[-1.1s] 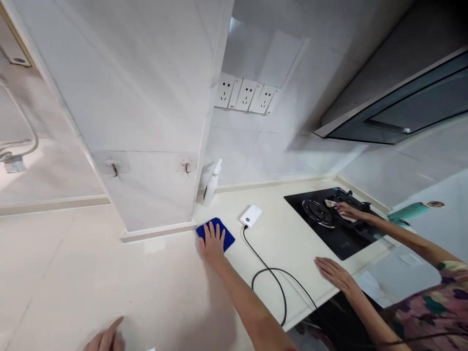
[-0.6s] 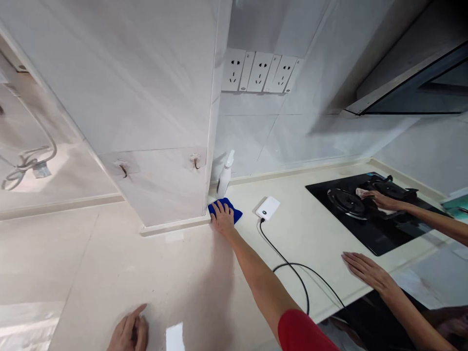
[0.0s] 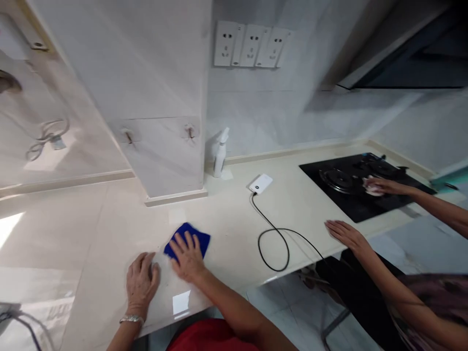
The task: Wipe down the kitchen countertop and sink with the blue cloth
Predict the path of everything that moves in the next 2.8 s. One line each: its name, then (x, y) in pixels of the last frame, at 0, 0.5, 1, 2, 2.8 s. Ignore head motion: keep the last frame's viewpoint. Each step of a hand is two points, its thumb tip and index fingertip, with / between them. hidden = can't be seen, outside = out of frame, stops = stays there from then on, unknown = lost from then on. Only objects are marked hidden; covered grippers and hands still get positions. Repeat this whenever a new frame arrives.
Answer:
blue cloth: (187, 243) (223, 280) (237, 221) (165, 256) (160, 219)
left hand: (152, 265)/(152, 256) (149, 259)/(147, 250) (152, 258)/(148, 248) (184, 265)/(179, 247) (175, 221)/(169, 209)
right hand: (170, 262)/(170, 242) (207, 305)/(206, 277) (224, 227)/(226, 214) (227, 269)/(221, 256) (231, 272)/(226, 257)

